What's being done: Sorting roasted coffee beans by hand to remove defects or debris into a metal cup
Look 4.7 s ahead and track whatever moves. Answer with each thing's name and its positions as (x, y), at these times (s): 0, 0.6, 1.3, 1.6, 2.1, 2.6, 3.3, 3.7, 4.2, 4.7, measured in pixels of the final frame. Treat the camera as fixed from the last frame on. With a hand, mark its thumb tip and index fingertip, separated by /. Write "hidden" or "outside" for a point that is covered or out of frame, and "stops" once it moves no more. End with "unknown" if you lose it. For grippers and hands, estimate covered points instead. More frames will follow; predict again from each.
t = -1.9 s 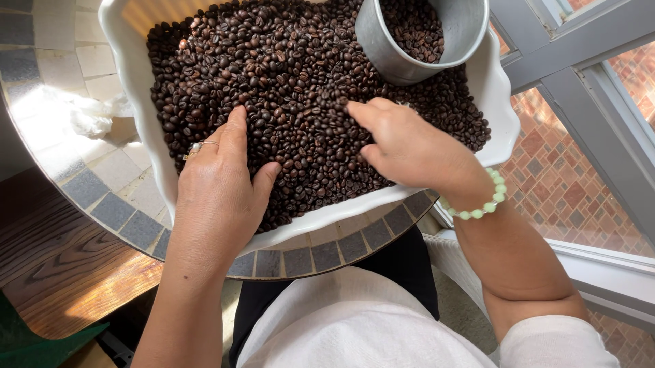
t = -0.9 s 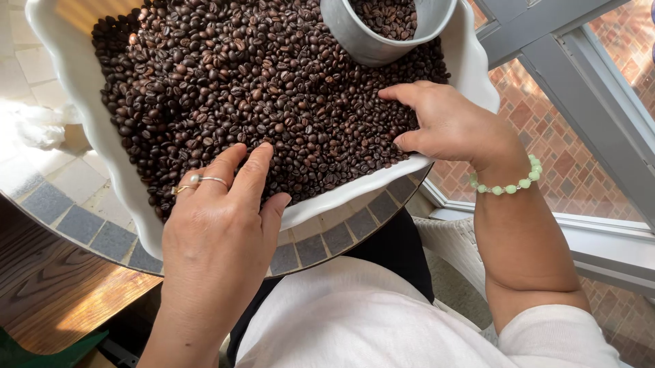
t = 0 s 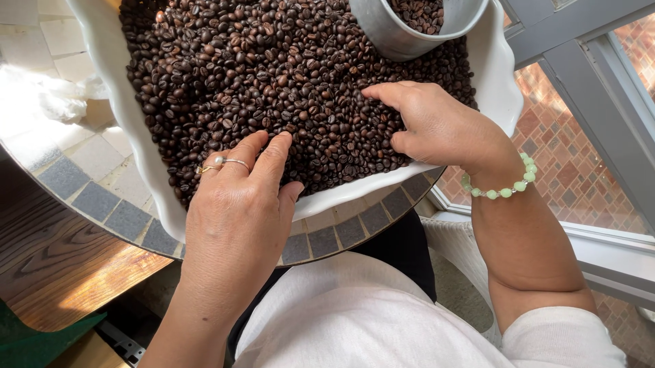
handful of roasted coffee beans: hidden hidden (330, 143) (290, 129) (283, 130) (282, 132) (281, 133) (280, 133) (279, 132) (276, 137)
left hand: (297, 184)/(284, 136) (291, 188)/(280, 138) (307, 172)/(307, 130) (233, 121)/(279, 111) (200, 117)/(282, 100) (196, 117)/(282, 98) (192, 116)/(280, 100) (190, 113)/(282, 97) stops
right hand: (403, 135)/(366, 91) (361, 122)/(327, 67) (349, 155)/(325, 127) (310, 146)/(280, 94) (313, 126)/(294, 101) (309, 127)/(294, 127) (301, 142)/(286, 133) (292, 147)/(284, 144) (289, 155)/(282, 145) (422, 4)/(408, 25)

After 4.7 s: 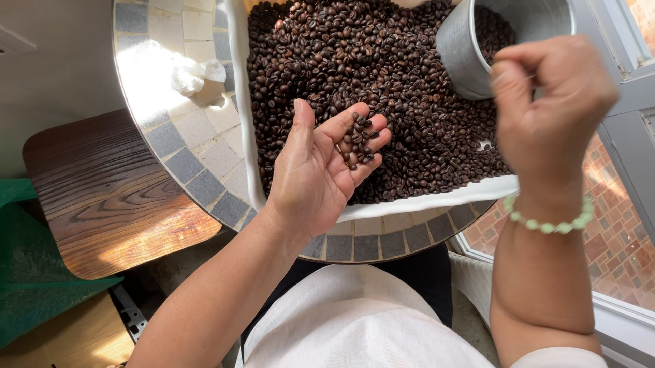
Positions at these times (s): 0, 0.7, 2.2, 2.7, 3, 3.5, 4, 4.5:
handful of roasted coffee beans: hidden hidden hidden hidden hidden (405, 128) (371, 144) (375, 145)
left hand: (296, 102)/(368, 106) (293, 102)/(367, 107) (292, 100)/(373, 104) (304, 113)/(367, 104) (321, 111)/(366, 104) (318, 109)/(366, 106) (320, 108)/(361, 110) (315, 114)/(381, 112)
right hand: (516, 53)/(499, 68) (379, 158)/(368, 147) (391, 166)/(366, 156) (513, 140)/(494, 110) (464, 164)/(458, 120) (425, 156)/(406, 129) (463, 138)/(451, 114) (418, 157)/(408, 127)

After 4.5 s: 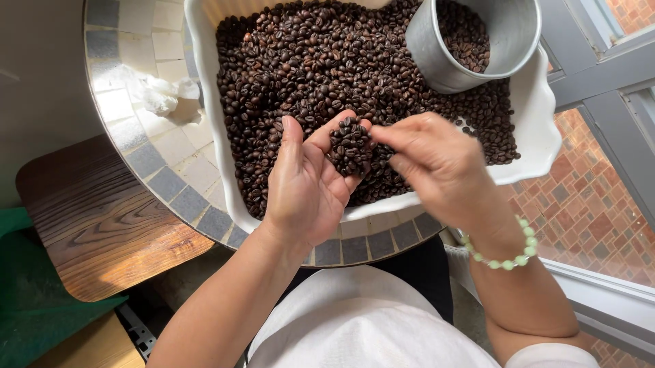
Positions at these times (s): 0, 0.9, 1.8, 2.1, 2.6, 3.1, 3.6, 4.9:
left hand: (286, 120)/(354, 113) (276, 124)/(354, 115) (267, 125)/(351, 117) (266, 124)/(352, 113) (271, 124)/(348, 115) (318, 153)/(321, 105) (350, 162)/(366, 125) (296, 114)/(361, 107)
right hand: (392, 155)/(377, 126) (396, 143)/(363, 128) (368, 153)/(341, 142) (362, 158)/(338, 151) (385, 146)/(366, 139) (470, 153)/(473, 122) (459, 160)/(456, 116) (427, 117)/(409, 102)

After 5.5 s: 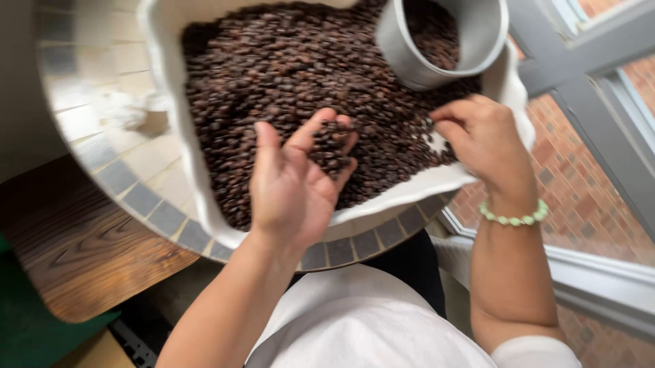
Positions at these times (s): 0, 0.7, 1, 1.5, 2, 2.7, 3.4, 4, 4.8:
right hand: (442, 123)/(430, 116) (439, 120)/(417, 116) (425, 123)/(415, 120) (423, 121)/(427, 130) (473, 37)/(460, 53) (353, 137)/(346, 126) (353, 160)/(337, 157) (374, 138)/(356, 131) (366, 156)/(344, 160)

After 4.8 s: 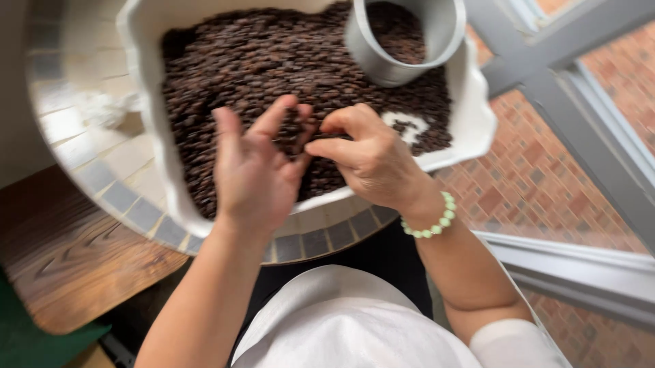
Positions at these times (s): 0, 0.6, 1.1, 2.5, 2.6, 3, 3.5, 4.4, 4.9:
left hand: (218, 111)/(294, 96) (271, 116)/(315, 88) (261, 110)/(309, 92) (228, 110)/(296, 98) (219, 106)/(292, 97) (219, 109)/(293, 99) (218, 111)/(289, 98) (256, 119)/(287, 94) (243, 91)/(290, 90)
right hand: (331, 139)/(310, 144) (455, 100)/(418, 81) (394, 157)/(387, 121) (356, 119)/(336, 83) (367, 125)/(356, 96) (360, 132)/(351, 109) (358, 135)/(348, 112) (358, 117)/(346, 71) (343, 133)/(314, 92)

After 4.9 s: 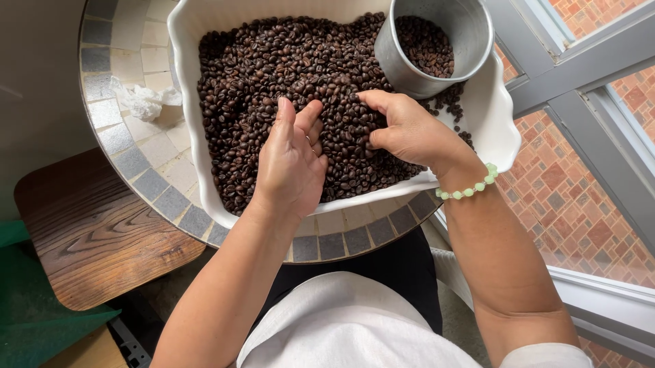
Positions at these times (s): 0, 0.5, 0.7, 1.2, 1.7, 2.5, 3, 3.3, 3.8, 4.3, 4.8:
left hand: (278, 97)/(319, 98) (273, 100)/(322, 97) (275, 101)/(322, 98) (277, 99)/(321, 98) (275, 100)/(321, 98) (278, 109)/(311, 99) (289, 117)/(307, 97) (277, 111)/(311, 100) (270, 113)/(310, 99) (272, 113)/(308, 98) (277, 112)/(310, 99)
right hand: (366, 143)/(341, 102) (364, 146)/(338, 100) (366, 144)/(343, 100) (360, 121)/(349, 111) (354, 119)/(351, 119) (455, 58)/(448, 63) (402, 124)/(381, 89) (385, 135)/(363, 97) (405, 126)/(380, 101) (428, 169)/(421, 121) (408, 169)/(391, 123)

